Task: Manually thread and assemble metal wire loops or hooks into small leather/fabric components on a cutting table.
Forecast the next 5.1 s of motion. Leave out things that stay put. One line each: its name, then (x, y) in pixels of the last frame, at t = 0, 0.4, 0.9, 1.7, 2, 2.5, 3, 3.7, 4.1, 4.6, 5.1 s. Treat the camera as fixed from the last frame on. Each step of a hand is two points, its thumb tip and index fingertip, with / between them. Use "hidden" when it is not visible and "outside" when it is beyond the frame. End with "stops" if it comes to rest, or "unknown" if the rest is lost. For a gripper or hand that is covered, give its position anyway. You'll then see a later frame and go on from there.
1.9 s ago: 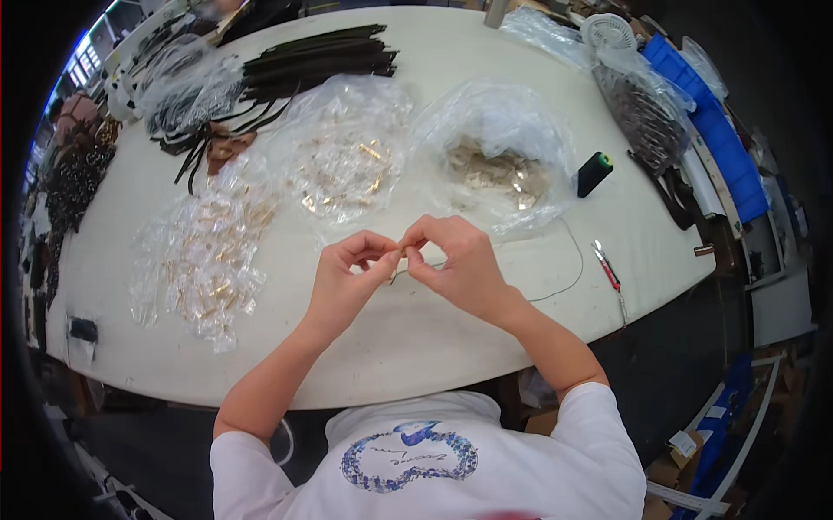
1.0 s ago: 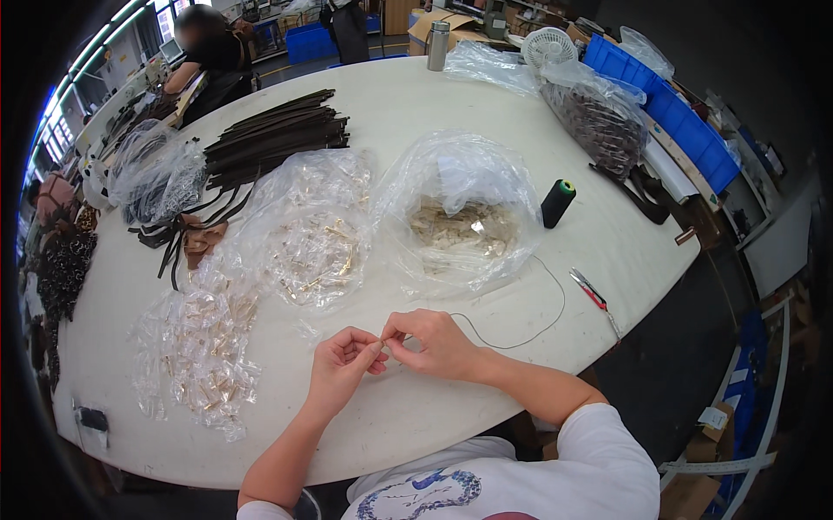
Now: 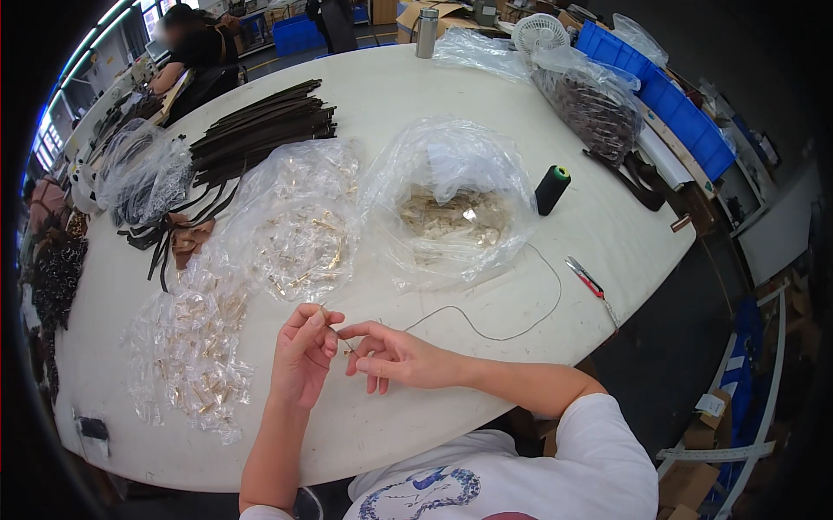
dark thread with needle: (484, 337) (491, 337) (480, 336) (506, 339) (477, 342) (473, 336) (466, 333) (482, 338) (524, 340) (513, 337) (507, 341)
left hand: (316, 313)/(320, 312) (290, 304)/(291, 306) (300, 311)/(301, 315) (299, 309)/(300, 309) (305, 317)/(308, 314) (303, 320)/(301, 324) (318, 322)/(318, 328) (282, 311)/(287, 321) (312, 319)/(313, 307) (356, 347)/(363, 345) (345, 347)/(348, 349)
right hand: (361, 357)/(343, 339) (372, 350)/(362, 346) (382, 371)/(365, 370) (388, 306)/(372, 275) (351, 361)/(329, 346) (366, 375)/(355, 374) (365, 393)/(354, 393) (371, 359)/(362, 360) (376, 328)/(372, 326) (392, 305)/(388, 311) (410, 281)/(405, 288)

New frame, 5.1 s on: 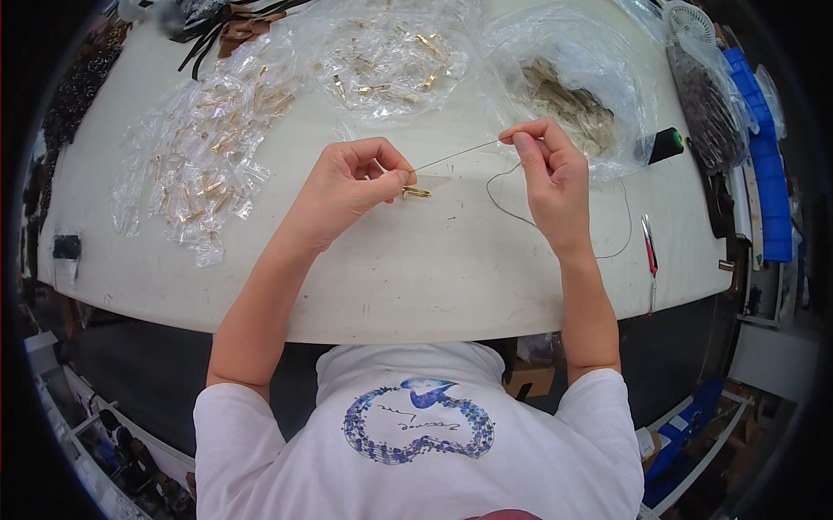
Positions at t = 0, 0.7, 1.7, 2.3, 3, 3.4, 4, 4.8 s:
dark thread with needle: (599, 257) (508, 202) (475, 171) (511, 184) (522, 221) (524, 218) (575, 188) (569, 184)
left hand: (407, 178)/(408, 182) (281, 178)/(280, 178) (116, 233)/(119, 220) (189, 209)/(191, 210) (258, 224)/(259, 225) (277, 222)/(278, 220) (407, 182)/(408, 176) (410, 190)/(418, 182)
right hand: (520, 138)/(509, 143) (553, 208)/(541, 208) (671, 199)/(664, 197) (723, 216)/(720, 213) (733, 225)/(728, 224) (723, 213)/(721, 210) (444, 181)/(438, 185) (443, 188)/(447, 182)

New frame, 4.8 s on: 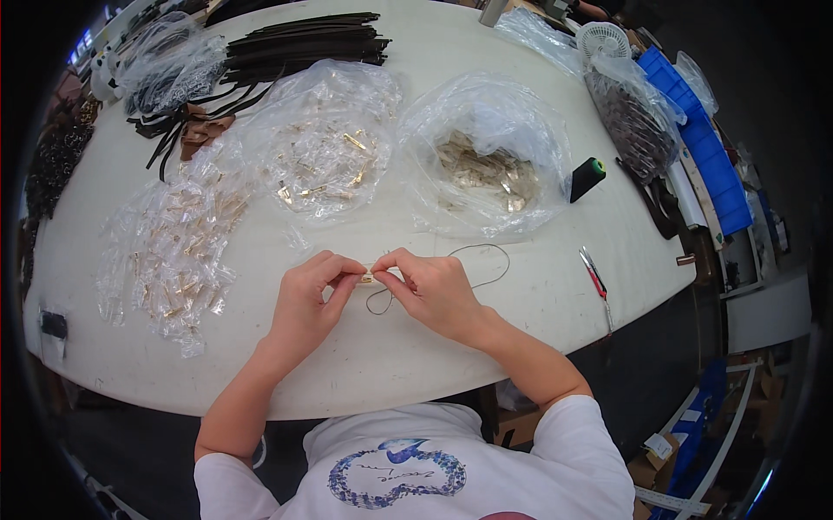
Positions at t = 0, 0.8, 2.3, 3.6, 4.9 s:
dark thread with needle: (488, 247) (492, 248) (487, 264) (481, 259) (481, 257)
gold metal clasp with clear plastic tab: (367, 278) (367, 278) (355, 279) (354, 260) (366, 279)
right hand: (379, 275)/(382, 269) (398, 267)/(405, 261) (377, 279)/(381, 271) (381, 259)/(377, 262) (384, 268)/(384, 271)

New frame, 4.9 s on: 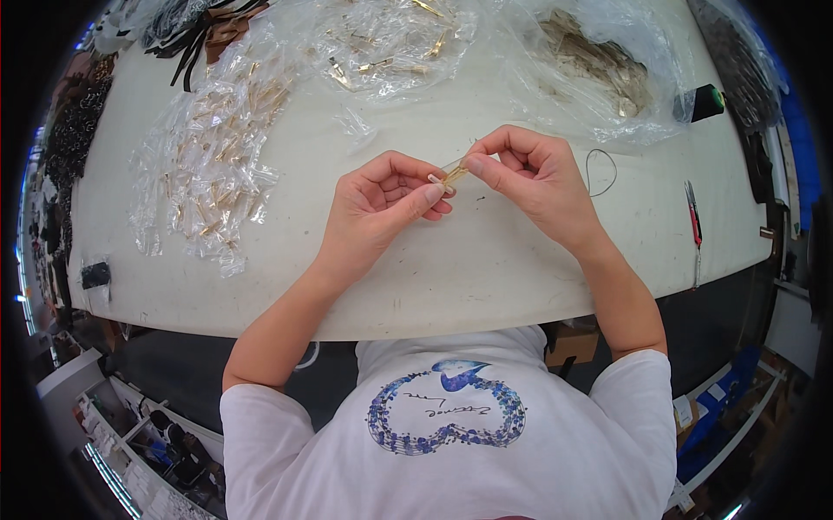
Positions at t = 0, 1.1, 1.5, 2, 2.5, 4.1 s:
dark thread with needle: (601, 169) (596, 170) (595, 173) (591, 174) (590, 172) (578, 170)
gold metal clasp with clear plastic tab: (449, 177) (449, 176) (443, 172) (446, 178) (421, 150) (453, 184)
left hand: (436, 190)/(440, 178) (434, 188)/(431, 177) (425, 180)/(426, 173) (431, 190)/(428, 175) (396, 165)/(406, 161) (433, 195)/(428, 184)
right hand: (473, 162)/(472, 166) (476, 163)/(468, 164) (469, 162)/(458, 158) (469, 172)/(462, 170) (485, 156)/(467, 144) (462, 185)/(447, 170)

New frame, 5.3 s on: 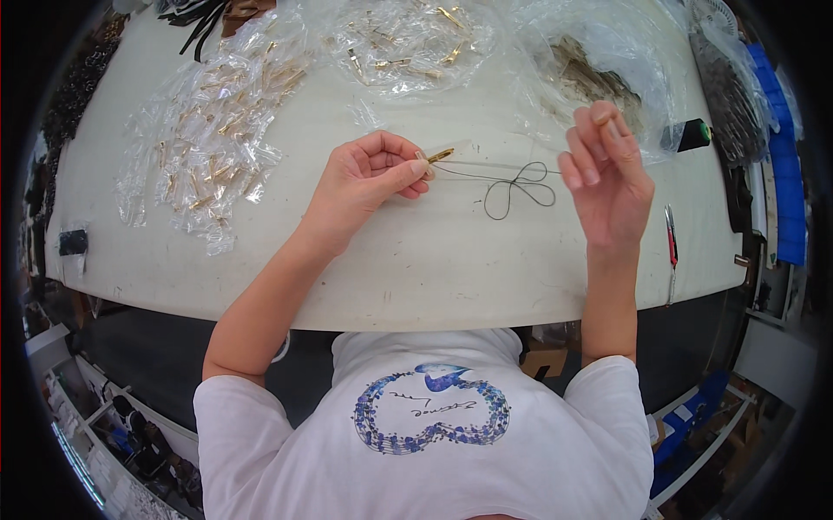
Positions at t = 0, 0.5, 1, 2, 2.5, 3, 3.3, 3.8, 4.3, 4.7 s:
dark thread with needle: (517, 183) (552, 185) (518, 208) (566, 235) (564, 236) (566, 235) (565, 233) (567, 231) (568, 230) (473, 162)
gold metal clasp with clear plastic tab: (437, 157) (271, 100) (278, 132) (429, 186) (436, 183) (444, 182) (448, 186) (452, 190) (436, 199) (333, 176)
left hand: (421, 163)/(419, 160) (255, 122)/(265, 107) (265, 155)/(267, 147) (399, 205)/(394, 186) (415, 203)/(405, 186) (422, 204)/(412, 180) (425, 207)/(414, 183) (428, 208)/(419, 188) (406, 204)/(417, 201) (316, 191)/(334, 167)
right hand: (615, 126)/(594, 121) (769, 328)/(766, 321) (750, 348)/(751, 347) (449, 242)/(449, 192) (451, 233)/(448, 191) (458, 228)/(456, 188) (464, 225)/(459, 187) (464, 210)/(474, 176) (465, 227)/(461, 213) (668, 194)/(660, 183)

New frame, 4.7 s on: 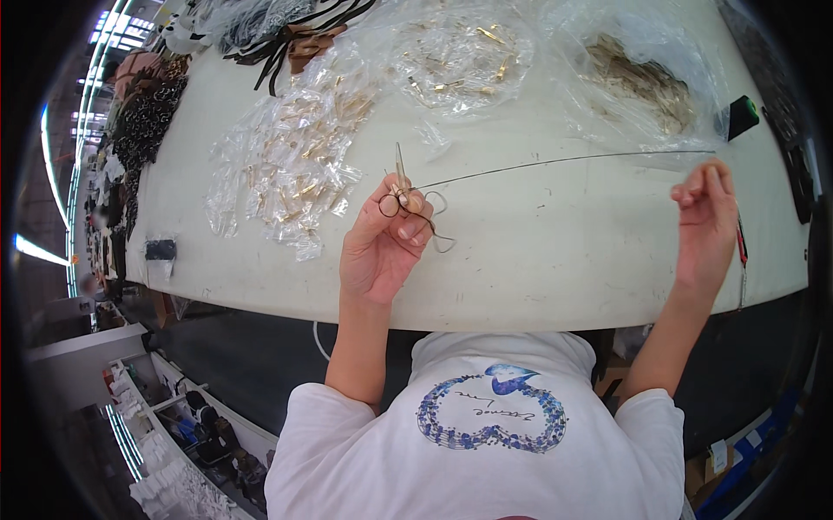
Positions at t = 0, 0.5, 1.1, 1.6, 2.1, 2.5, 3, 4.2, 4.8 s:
dark thread with needle: (521, 165) (565, 207) (535, 232) (591, 218) (589, 222) (589, 222) (590, 223) (507, 227) (532, 215)
gold metal clasp with clear plastic tab: (401, 186) (356, 201) (399, 211) (435, 237) (442, 246) (445, 248) (444, 249) (441, 234) (360, 206)
left hand: (386, 199)/(401, 178) (343, 212)/(348, 195) (378, 223)/(388, 214) (423, 240)/(438, 229) (425, 250)/(445, 235) (428, 250)/(450, 234) (429, 249)/(447, 236) (431, 240)/(438, 233) (349, 221)/(367, 205)
right hand: (720, 179)/(712, 169) (804, 286)/(808, 263) (735, 222)/(736, 202) (476, 276)/(478, 215) (481, 278)/(470, 233) (483, 279)/(469, 237) (484, 275)/(472, 234) (594, 200)/(583, 195) (756, 248)/(760, 236)

